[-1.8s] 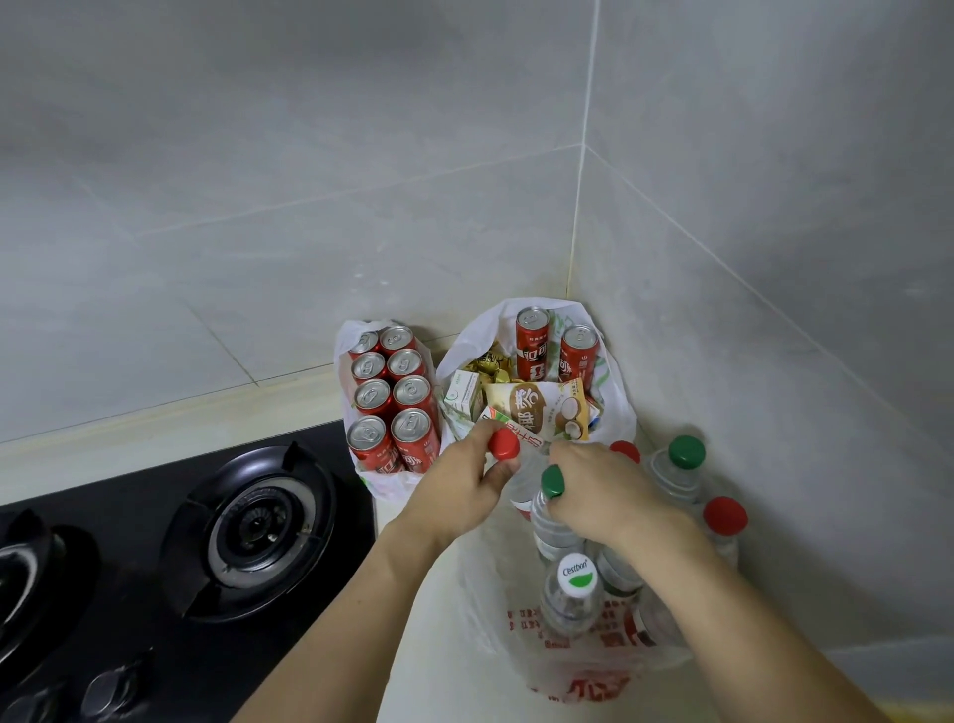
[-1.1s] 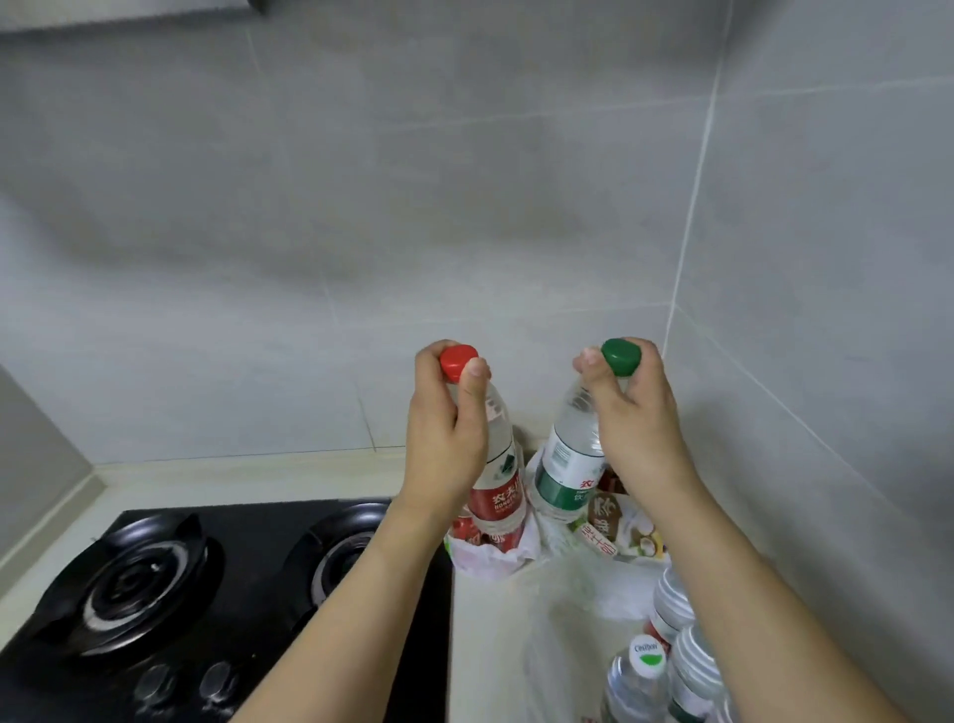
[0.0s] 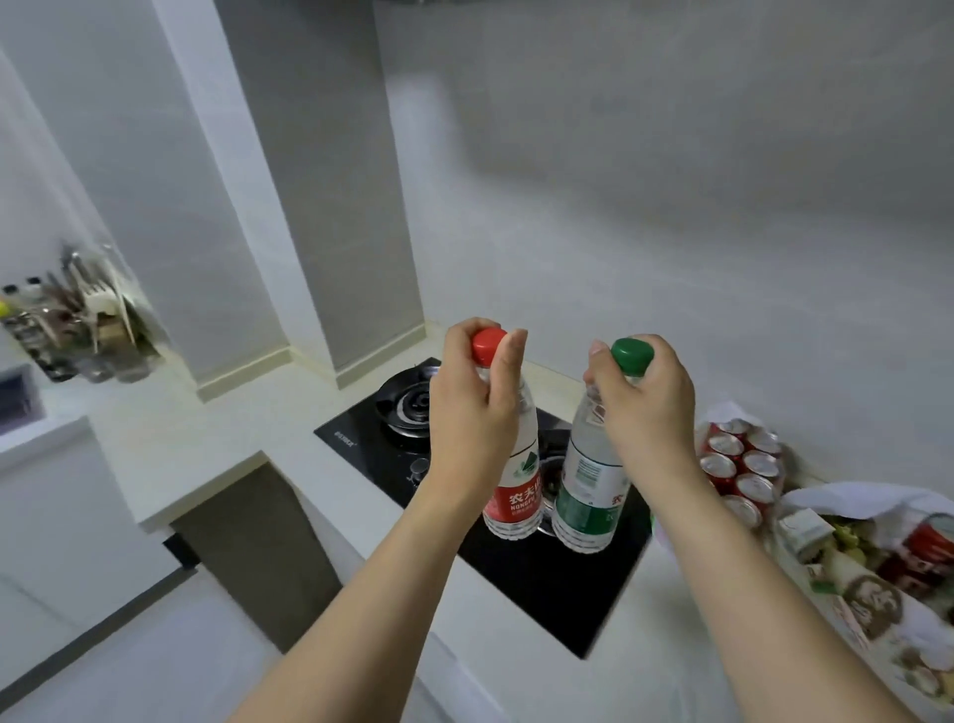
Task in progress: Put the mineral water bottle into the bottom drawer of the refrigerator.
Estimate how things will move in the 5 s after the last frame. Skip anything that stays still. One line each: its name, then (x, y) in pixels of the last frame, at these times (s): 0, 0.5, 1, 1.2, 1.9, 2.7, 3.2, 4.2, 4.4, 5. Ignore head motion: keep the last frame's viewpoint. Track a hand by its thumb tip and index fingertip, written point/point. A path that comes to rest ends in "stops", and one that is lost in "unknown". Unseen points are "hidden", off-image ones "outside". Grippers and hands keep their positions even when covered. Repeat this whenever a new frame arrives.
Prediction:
red-capped water bottle: (508, 447) (233, 487) outside outside hidden hidden hidden hidden hidden hidden
green-capped water bottle: (599, 459) (352, 469) (88, 535) outside hidden hidden hidden hidden hidden hidden
left hand: (515, 331)/(500, 331) (204, 365)/(215, 362) outside outside unknown
right hand: (596, 342)/(606, 360) (319, 348)/(340, 364) outside/(38, 432) outside unknown

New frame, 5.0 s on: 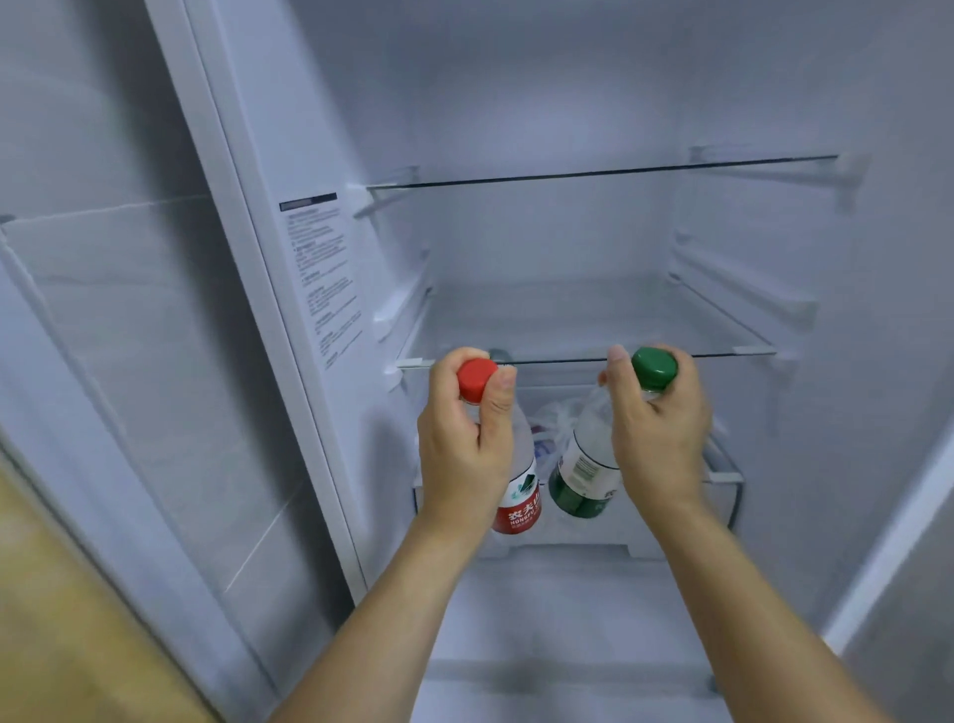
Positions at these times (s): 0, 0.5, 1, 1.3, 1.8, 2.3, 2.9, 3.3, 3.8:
red-capped water bottle: (507, 459) (548, 415) (563, 398) (550, 402) (543, 392) (535, 379) stops
green-capped water bottle: (599, 450) (610, 408) (617, 396) (607, 397) (593, 383) (574, 381) stops
left hand: (499, 369)/(489, 363) (560, 350)/(544, 342) (583, 354)/(561, 342) (586, 424)/(577, 411) (565, 434)/(565, 398) (546, 421)/(545, 377) stops
right hand: (618, 347)/(627, 364) (638, 352)/(649, 357) (638, 370)/(656, 362) (618, 404)/(636, 388) (596, 395)/(613, 374) (578, 406)/(584, 385) stops

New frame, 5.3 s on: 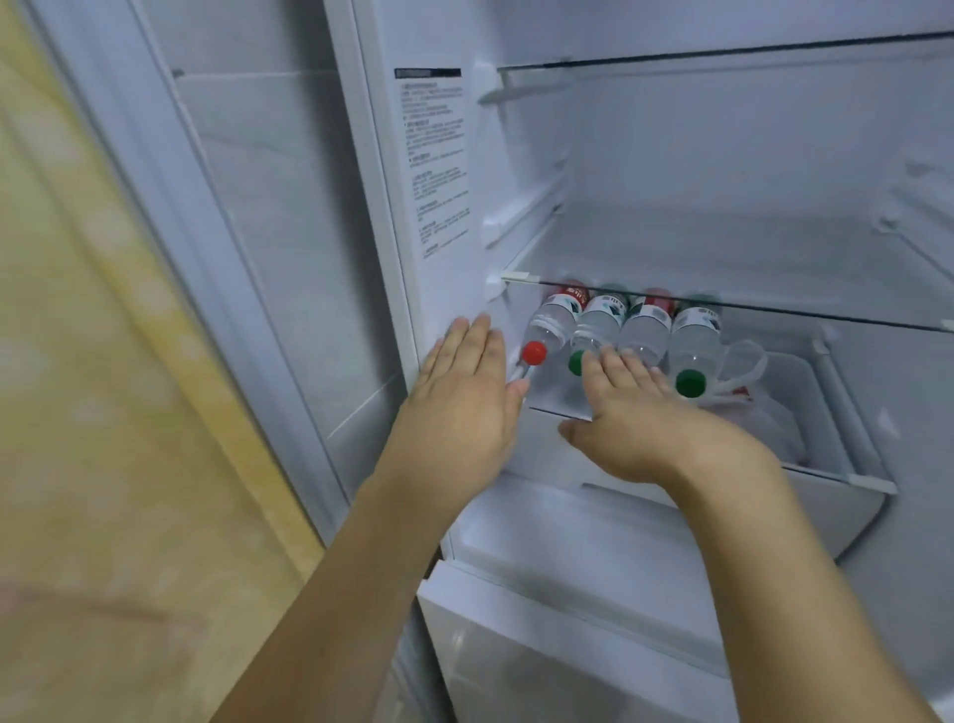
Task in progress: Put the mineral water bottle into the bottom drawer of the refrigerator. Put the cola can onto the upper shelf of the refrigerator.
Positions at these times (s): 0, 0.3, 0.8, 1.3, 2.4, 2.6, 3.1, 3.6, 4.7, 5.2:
left hand: (515, 370)/(491, 314) (412, 393)/(384, 331) (188, 490)/(146, 399) outside unknown
right hand: (561, 413)/(586, 344) (480, 442)/(495, 358) (308, 517)/(311, 403) (96, 613)/(84, 470) unknown

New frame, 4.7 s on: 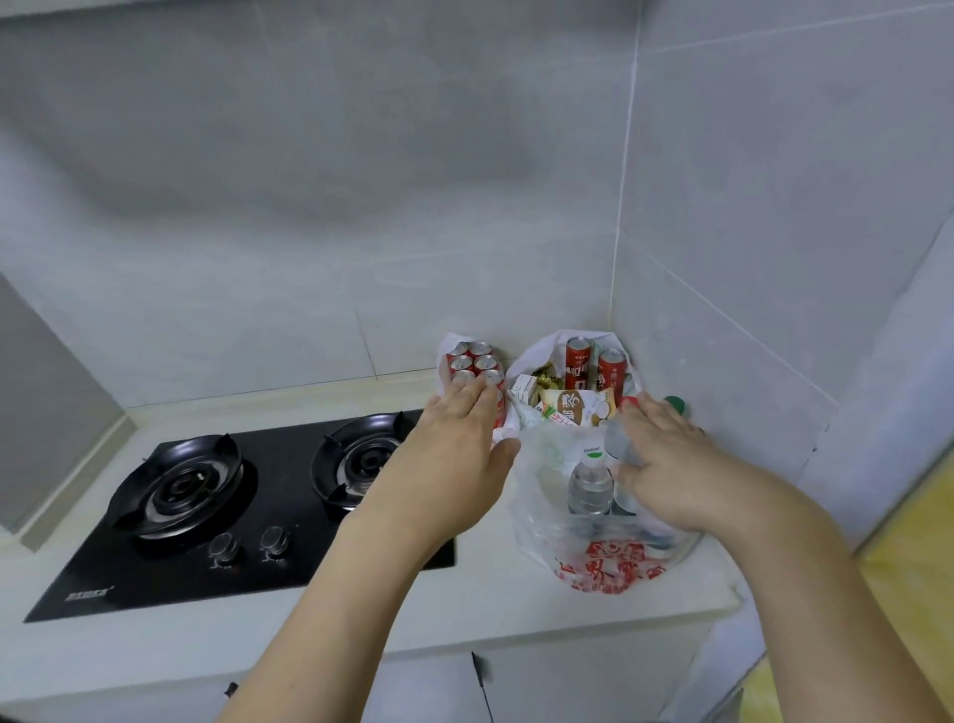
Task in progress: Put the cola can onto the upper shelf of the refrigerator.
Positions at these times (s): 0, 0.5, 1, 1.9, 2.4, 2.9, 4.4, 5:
white-capped water bottle with dark green label: (590, 489) (590, 489) (592, 483) (569, 472) (563, 476) (528, 376) outside outside
red-capped water bottle: (622, 429) (622, 429) (616, 427) (604, 433) (594, 434) (572, 343) (115, 482) outside
left hand: (512, 429)/(500, 377) (566, 429)/(553, 402) (605, 472)/(590, 464) (572, 447)/(565, 447) (560, 449)/(553, 448) (519, 339)/(518, 333) outside outside
right hand: (612, 454)/(623, 389) (631, 398)/(633, 367) (634, 409)/(630, 406) (588, 415)/(609, 406) (571, 420)/(582, 415) (565, 314)/(570, 313) (11, 418)/(48, 431) outside

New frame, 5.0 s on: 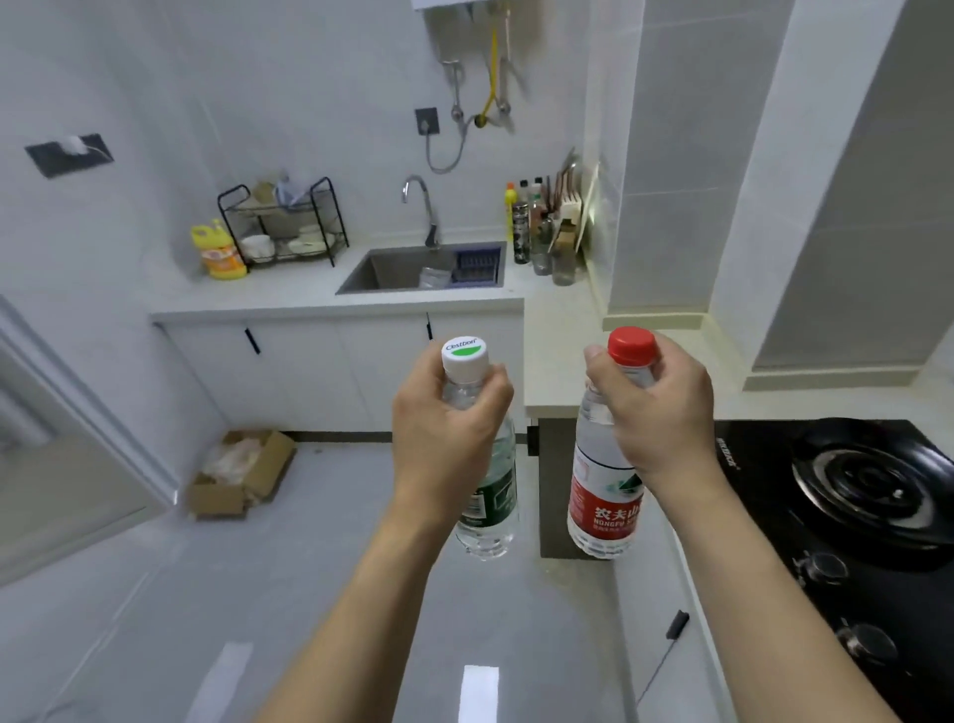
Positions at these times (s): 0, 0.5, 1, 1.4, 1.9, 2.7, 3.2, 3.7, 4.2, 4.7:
white-capped water bottle with dark green label: (481, 458) (169, 513) outside outside outside outside outside outside outside outside
red-capped water bottle: (610, 455) (316, 456) outside outside outside outside outside outside outside outside
left hand: (505, 369)/(492, 372) (178, 409)/(172, 424) outside outside outside unknown
right hand: (589, 346)/(601, 372) (271, 363)/(298, 383) outside outside outside outside outside outside outside outside

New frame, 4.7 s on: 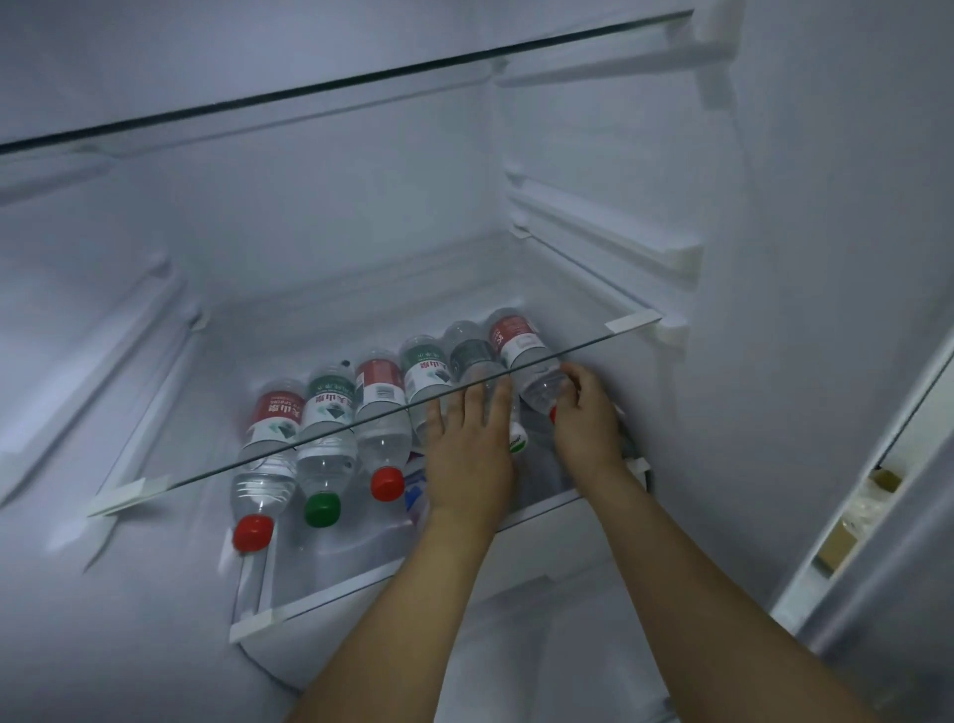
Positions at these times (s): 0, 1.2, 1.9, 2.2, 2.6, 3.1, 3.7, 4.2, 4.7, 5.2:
white-capped water bottle with dark green label: (484, 376) (479, 378) (486, 396) (486, 396) (486, 396) (486, 396) hidden hidden hidden hidden
left hand: (499, 432)/(498, 370) (498, 443)/(493, 378) (435, 476)/(385, 412) (350, 562)/(284, 491) (205, 718)/(119, 613) outside unknown
right hand: (568, 381)/(560, 363) (567, 382)/(558, 364) (520, 449)/(536, 401) (447, 541)/(460, 449) (338, 672)/(348, 526) outside/(167, 664) unknown

